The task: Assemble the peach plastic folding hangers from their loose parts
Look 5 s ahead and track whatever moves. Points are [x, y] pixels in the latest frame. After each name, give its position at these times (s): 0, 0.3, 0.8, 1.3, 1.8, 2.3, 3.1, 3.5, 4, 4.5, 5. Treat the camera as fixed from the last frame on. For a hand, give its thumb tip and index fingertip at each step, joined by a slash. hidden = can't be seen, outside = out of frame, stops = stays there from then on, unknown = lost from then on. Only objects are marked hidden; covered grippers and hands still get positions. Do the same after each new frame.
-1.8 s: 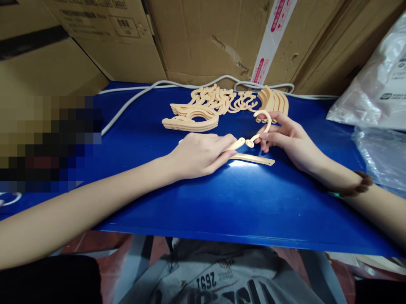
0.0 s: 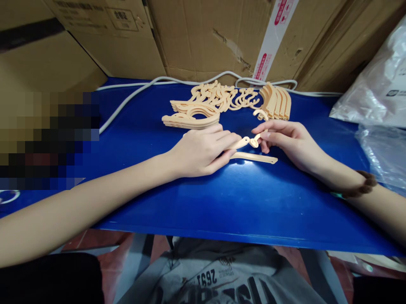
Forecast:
peach plastic hanger hook: [265, 117] [265, 116] [265, 118] [266, 116] [267, 116] [267, 117] [268, 118] [270, 118] [276, 122] [274, 127] [269, 128]
left hand: [234, 150]/[237, 143] [235, 150]/[240, 141] [236, 149]/[241, 138] [237, 148]/[241, 137] [237, 147]/[241, 136] [238, 149]/[244, 134] [234, 148]/[242, 136] [237, 148]/[235, 139] [236, 150]/[228, 147] [236, 152]/[231, 148] [235, 148]/[243, 140]
right hand: [259, 135]/[253, 133] [260, 132]/[258, 134] [264, 128]/[259, 126] [262, 130]/[257, 132] [260, 132]/[257, 136] [258, 136]/[257, 142] [257, 136]/[259, 143] [257, 136]/[258, 143] [260, 140]/[269, 149] [258, 146]/[271, 154] [254, 144]/[253, 138]

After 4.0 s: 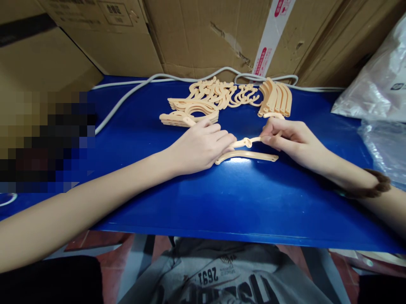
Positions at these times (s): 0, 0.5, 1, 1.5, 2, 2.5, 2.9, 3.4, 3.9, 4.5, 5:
peach plastic hanger hook: [277, 118] [275, 124] [270, 125] [249, 95] [224, 102] [235, 103] [236, 106] [238, 109] [238, 111] [242, 118] [247, 120]
peach plastic hanger arm: [237, 144] [235, 150] [235, 142] [215, 150] [209, 150] [210, 152] [209, 153] [211, 154] [211, 155] [212, 155] [214, 158]
peach plastic hanger arm: [248, 155] [248, 155] [248, 155] [248, 151] [241, 154] [255, 174] [252, 172] [254, 165] [245, 164] [249, 152] [245, 153]
left hand: [236, 147]/[228, 145] [236, 150]/[231, 146] [235, 146]/[243, 138] [241, 135]/[234, 136] [230, 132]/[226, 131] [235, 133]/[236, 136] [233, 133]/[236, 138] [237, 141]/[238, 141] [236, 136]/[239, 141] [239, 136]/[244, 142] [243, 141]/[247, 147]
right hand: [260, 137]/[269, 146] [259, 143]/[272, 152] [255, 142]/[254, 135] [247, 158]/[240, 147] [248, 152]/[244, 151] [250, 152]/[243, 151] [254, 157]/[246, 157] [247, 151]/[250, 151] [248, 172]/[254, 155] [245, 162]/[259, 160] [242, 160]/[257, 157]

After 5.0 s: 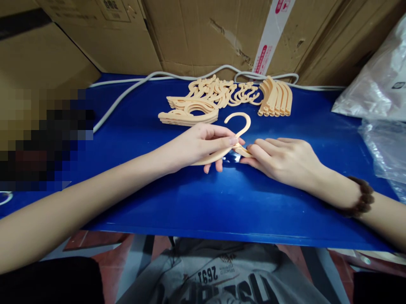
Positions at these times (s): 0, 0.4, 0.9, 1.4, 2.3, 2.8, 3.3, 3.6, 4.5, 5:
peach plastic hanger hook: [247, 119] [249, 113] [246, 109] [245, 114] [245, 123] [246, 121] [249, 124] [249, 124] [252, 129] [250, 135]
peach plastic hanger arm: [214, 157] [216, 158] [222, 154] [226, 154] [203, 152] [203, 151] [204, 153] [205, 153] [245, 157] [248, 153]
peach plastic hanger arm: [246, 153] [246, 153] [243, 151] [245, 151] [257, 148] [261, 137] [258, 130] [256, 127] [256, 122] [250, 128]
left hand: [243, 140]/[247, 147] [243, 142]/[242, 151] [239, 139]/[244, 145] [241, 142]/[245, 150] [234, 156]/[224, 152] [236, 154]/[224, 150] [238, 160]/[227, 153] [239, 162]/[228, 153] [238, 160]/[235, 152] [235, 150]/[242, 140]
right hand: [242, 160]/[257, 156] [244, 162]/[259, 160] [242, 155]/[255, 162] [242, 156]/[256, 163] [249, 154]/[254, 147] [256, 142]/[253, 136] [254, 144]/[249, 136] [252, 144]/[248, 138] [268, 136]/[261, 136] [268, 134]/[259, 135]

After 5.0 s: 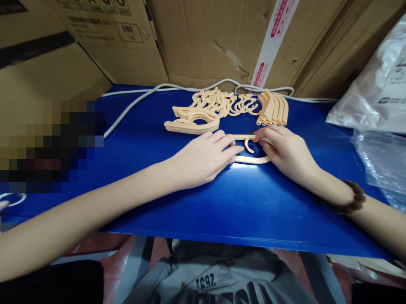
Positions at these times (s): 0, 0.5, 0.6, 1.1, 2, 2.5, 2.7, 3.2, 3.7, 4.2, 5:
peach plastic hanger hook: [247, 144] [246, 145] [246, 144] [248, 144] [258, 138] [260, 135] [258, 136] [258, 135] [254, 139] [254, 139] [250, 143]
peach plastic hanger arm: [247, 137] [248, 138] [249, 138] [254, 140] [264, 132] [266, 126] [265, 128] [265, 128] [262, 131] [263, 131] [257, 136]
peach plastic hanger end extension: hidden hidden hidden [210, 88] [218, 150] [227, 153] [227, 154] [225, 156] [226, 156] [227, 158] [225, 159]
left hand: [234, 157]/[240, 148] [206, 92]/[203, 92] [206, 93]/[201, 93] [215, 81]/[203, 89] [228, 150]/[218, 156] [226, 152]/[223, 160] [226, 152]/[224, 160] [230, 162]/[219, 164] [230, 162]/[217, 157] [231, 163]/[217, 160] [231, 163]/[214, 161]
right hand: [265, 142]/[256, 144] [253, 151]/[249, 148] [245, 163]/[242, 153] [243, 167]/[241, 163] [247, 164]/[242, 158] [246, 164]/[243, 157] [245, 164]/[241, 157] [244, 163]/[241, 157] [244, 164]/[242, 159] [243, 165]/[243, 159] [242, 166]/[239, 162]

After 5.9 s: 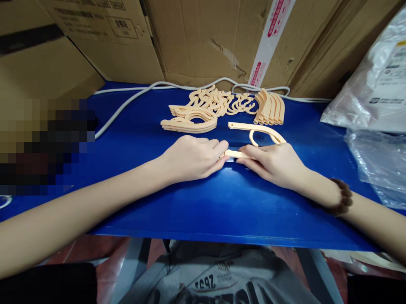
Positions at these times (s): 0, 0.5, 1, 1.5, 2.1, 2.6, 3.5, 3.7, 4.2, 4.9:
peach plastic hanger hook: [251, 134] [240, 132] [243, 133] [242, 133] [245, 141] [243, 134] [247, 131] [248, 130] [249, 128] [247, 131]
peach plastic hanger arm: [242, 155] [243, 153] [243, 149] [243, 145] [245, 161] [240, 173] [234, 170] [233, 169] [233, 170] [237, 167]
peach plastic hanger arm: [258, 127] [243, 123] [246, 125] [244, 126] [247, 133] [247, 127] [253, 125] [254, 125] [256, 124] [253, 127]
peach plastic hanger end extension: [221, 158] [219, 158] [217, 151] [216, 147] [217, 163] [212, 169] [224, 146] [227, 147] [229, 153] [234, 161]
left hand: [227, 154]/[216, 155] [226, 160]/[214, 158] [222, 151]/[211, 152] [220, 146]/[209, 145] [219, 160]/[213, 161] [210, 158]/[217, 160] [219, 150]/[229, 151] [217, 149]/[231, 151] [213, 151]/[233, 157] [227, 167]/[233, 161]
right hand: [240, 160]/[244, 158] [244, 155]/[244, 149] [245, 154]/[248, 149] [258, 138]/[258, 139] [253, 142]/[249, 143] [251, 145]/[247, 142] [253, 142]/[250, 140] stops

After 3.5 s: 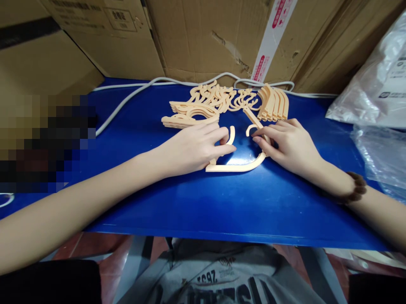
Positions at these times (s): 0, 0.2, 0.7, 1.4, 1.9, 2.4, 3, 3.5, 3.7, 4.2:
peach plastic hanger hook: [251, 127] [251, 127] [253, 125] [250, 128] [247, 133] [241, 144] [237, 147] [239, 150] [240, 150] [236, 152]
peach plastic hanger arm: [237, 168] [236, 167] [236, 168] [240, 165] [241, 162] [236, 166] [224, 165] [225, 156] [226, 156] [227, 146]
peach plastic hanger arm: [256, 122] [257, 122] [259, 120] [257, 124] [254, 128] [249, 141] [247, 152] [247, 156] [247, 156] [239, 160]
peach plastic hanger end extension: [226, 144] [229, 144] [232, 150] [237, 159] [235, 157] [234, 158] [227, 152] [237, 141] stops
left hand: [221, 148]/[231, 149] [220, 147]/[234, 148] [215, 148]/[236, 155] [229, 164]/[236, 159] [227, 155]/[235, 150] [225, 148]/[231, 140] [227, 149]/[227, 144] [227, 155]/[233, 153] [224, 155]/[234, 152] [217, 153]/[232, 152]
right hand: [256, 139]/[253, 137] [256, 139]/[254, 138] [256, 139]/[257, 139] [256, 139]/[255, 140] [253, 143]/[252, 141] [247, 159]/[249, 156] [245, 177]/[244, 163] [243, 170]/[239, 167] [242, 171]/[239, 167] [244, 110]/[245, 109]

